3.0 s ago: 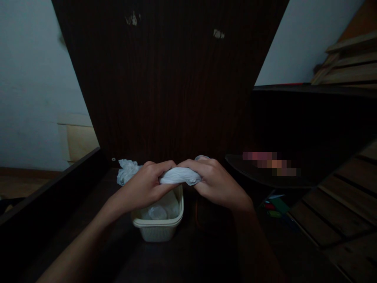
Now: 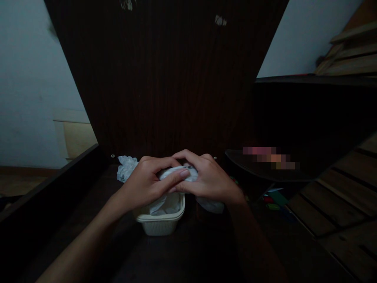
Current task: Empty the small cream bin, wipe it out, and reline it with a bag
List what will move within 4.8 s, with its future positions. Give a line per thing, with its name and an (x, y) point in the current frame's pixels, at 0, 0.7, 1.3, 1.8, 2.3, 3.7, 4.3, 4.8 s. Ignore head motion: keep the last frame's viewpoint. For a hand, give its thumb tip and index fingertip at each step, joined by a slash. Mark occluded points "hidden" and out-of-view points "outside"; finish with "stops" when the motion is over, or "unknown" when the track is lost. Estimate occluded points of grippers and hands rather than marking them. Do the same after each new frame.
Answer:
white plastic trash bag: (176, 178) (179, 183) (181, 186) (192, 198) (175, 198) (160, 177) stops
left hand: (186, 172)/(185, 178) (176, 172)/(182, 160) (175, 168)/(179, 154) (167, 164)/(157, 168) (179, 167)/(171, 184) (171, 165)/(167, 169) (171, 178)/(169, 186) (179, 177)/(161, 188)
right hand: (170, 186)/(171, 166) (175, 177)/(184, 172) (175, 177)/(175, 154) (172, 172)/(163, 161) (170, 163)/(159, 151) (171, 162)/(160, 143) (171, 150)/(161, 150) (175, 152)/(172, 179)

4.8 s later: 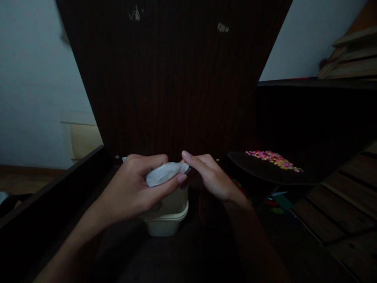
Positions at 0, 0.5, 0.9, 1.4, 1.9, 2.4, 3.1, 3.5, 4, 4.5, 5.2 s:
white plastic trash bag: (166, 177) (166, 188) (166, 190) (169, 190) (171, 188) (173, 186) (179, 183) (177, 183) (177, 185) (176, 184) (171, 166)
left hand: (183, 177)/(166, 188) (165, 164)/(149, 175) (175, 181)/(161, 178) (164, 189)/(170, 188) (162, 196)/(158, 207) (155, 198)/(156, 204) (170, 197)/(171, 201) (162, 190)/(174, 176) (163, 192)/(177, 185) (164, 195)/(167, 204) (160, 162)/(161, 168)
right hand: (180, 153)/(176, 179) (172, 165)/(175, 183) (175, 177)/(178, 173) (184, 179)/(174, 170) (188, 182)/(179, 160) (182, 170)/(184, 153) (180, 165)/(185, 152) (175, 166)/(183, 156) (182, 180)/(176, 162) (183, 170)/(183, 155) (180, 175)/(176, 168)

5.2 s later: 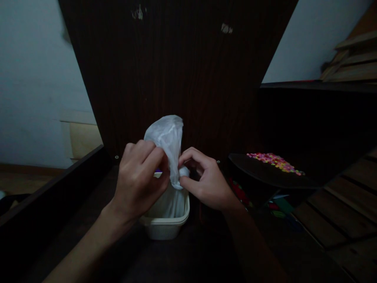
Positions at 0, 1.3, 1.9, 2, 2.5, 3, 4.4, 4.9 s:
white plastic trash bag: (173, 169) (175, 181) (173, 194) (172, 194) (171, 191) (171, 192) (173, 191) (170, 193)
left hand: (162, 164)/(163, 170) (176, 159)/(177, 159) (181, 174)/(179, 176) (179, 174)/(177, 175) (174, 169)/(178, 168) (175, 171)/(170, 173) (174, 166)/(172, 167) (173, 164)/(175, 166)
right hand: (182, 178)/(178, 171) (184, 171)/(182, 169) (183, 169)/(182, 167) (183, 169)/(181, 167) (183, 174)/(178, 160) (185, 172)/(176, 161) (184, 172)/(175, 161) (182, 175)/(180, 171)

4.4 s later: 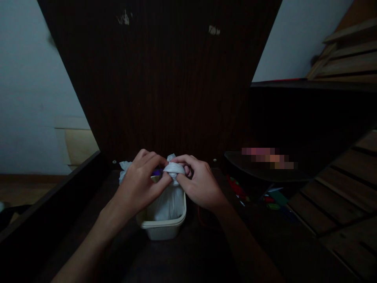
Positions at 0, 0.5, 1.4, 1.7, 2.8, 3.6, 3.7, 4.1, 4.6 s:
left hand: (168, 171)/(167, 172) (167, 170)/(169, 171) (168, 175)/(173, 177) (168, 171)/(172, 168) (170, 174)/(177, 174) (169, 174)/(171, 180) (169, 173)/(171, 180) (171, 174)/(172, 169) (173, 175)/(181, 167)
right hand: (179, 176)/(170, 166) (177, 180)/(174, 176) (179, 175)/(175, 163) (181, 174)/(179, 163) (187, 184)/(181, 177) (180, 177)/(175, 169) (180, 175)/(177, 169) (181, 174)/(179, 173) (179, 173)/(182, 171)

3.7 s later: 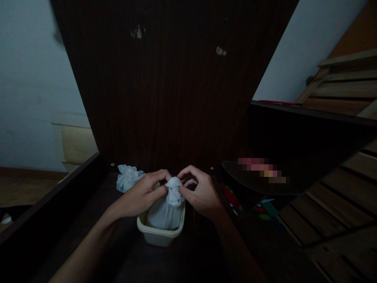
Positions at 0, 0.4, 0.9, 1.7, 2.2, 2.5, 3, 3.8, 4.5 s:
left hand: (170, 186)/(172, 192) (172, 187)/(173, 181) (174, 188)/(182, 180) (173, 186)/(168, 185) (169, 180)/(164, 183) (171, 182)/(164, 183) (166, 183)/(164, 180) (167, 182)/(177, 186) (172, 192)/(182, 183)
right hand: (181, 188)/(178, 181) (181, 186)/(180, 185) (180, 185)/(182, 183) (185, 193)/(183, 195) (178, 194)/(174, 185) (174, 194)/(172, 190) (179, 189)/(174, 189) (182, 184)/(178, 188) (186, 179)/(181, 185)

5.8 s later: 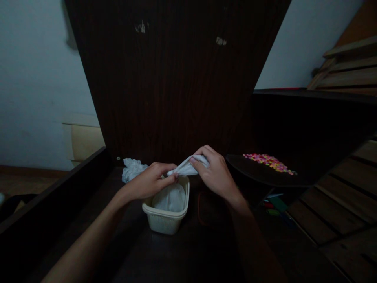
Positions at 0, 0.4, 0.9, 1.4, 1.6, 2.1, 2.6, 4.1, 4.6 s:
white plastic trash bag: (175, 187) (175, 189) (178, 187) (178, 186) (176, 186) (173, 191) (170, 187) (199, 175) (209, 170)
small cream bin: (166, 209) (166, 209) (166, 209) (166, 209) (166, 209) (166, 209) (166, 207) (167, 202) (171, 218)
left hand: (179, 176)/(177, 182) (181, 175)/(180, 181) (180, 183)/(179, 190) (181, 186)/(180, 186) (180, 183)/(179, 182) (171, 183)/(172, 163) (145, 232)/(161, 173) (161, 228)/(162, 183) (158, 229)/(159, 192)
right hand: (191, 158)/(193, 162) (179, 174)/(176, 165) (192, 169)/(184, 166) (192, 161)/(189, 160) (182, 164)/(182, 155) (179, 172)/(186, 176) (180, 155)/(184, 161) (201, 164)/(203, 159) (183, 169)/(180, 166)

